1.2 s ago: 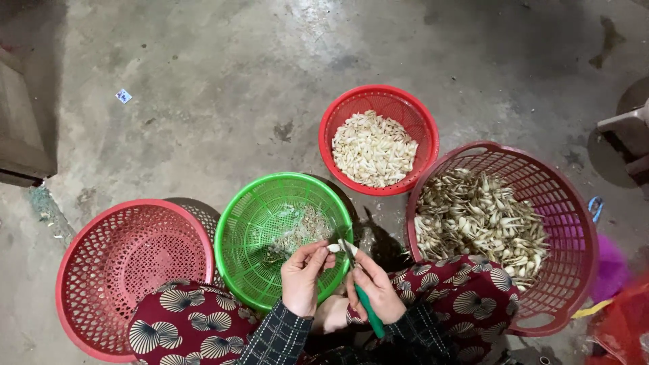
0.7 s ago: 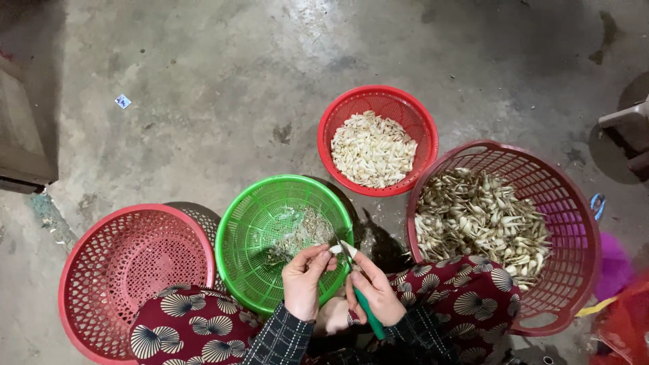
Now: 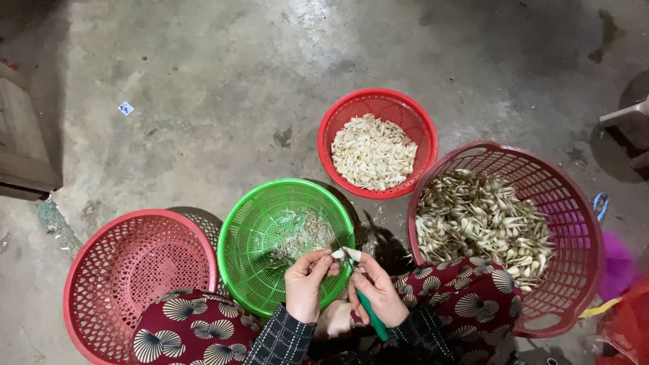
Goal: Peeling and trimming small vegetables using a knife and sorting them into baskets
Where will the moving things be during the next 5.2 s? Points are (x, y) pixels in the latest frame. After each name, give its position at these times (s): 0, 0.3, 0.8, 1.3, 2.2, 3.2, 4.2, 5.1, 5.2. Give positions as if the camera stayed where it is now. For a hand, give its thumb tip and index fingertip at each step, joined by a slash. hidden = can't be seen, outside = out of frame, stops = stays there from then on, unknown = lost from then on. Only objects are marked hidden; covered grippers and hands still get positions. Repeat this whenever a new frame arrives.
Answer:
green-handled knife: (361, 293) (360, 290) (350, 286) (355, 293) (350, 285) (351, 288) (353, 285) (360, 293) (352, 288)
right hand: (356, 275)/(347, 252) (356, 270)/(347, 249) (345, 286)/(348, 244) (350, 282)/(351, 246) (345, 288)/(343, 248) stops

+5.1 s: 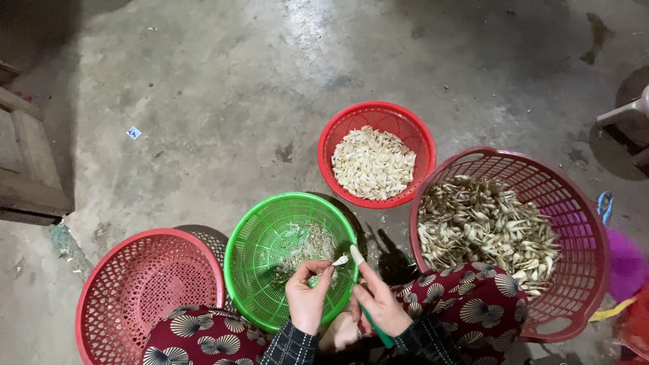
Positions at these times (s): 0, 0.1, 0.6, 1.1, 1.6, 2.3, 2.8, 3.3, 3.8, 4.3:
right hand: (353, 290)/(356, 250) (350, 293)/(350, 252) (352, 295)/(353, 252) (349, 295)/(350, 253) (351, 295)/(350, 253) (363, 276)/(361, 248) (361, 282)/(348, 263) (359, 285)/(348, 265) (352, 288)/(343, 263) (355, 297)/(346, 266)

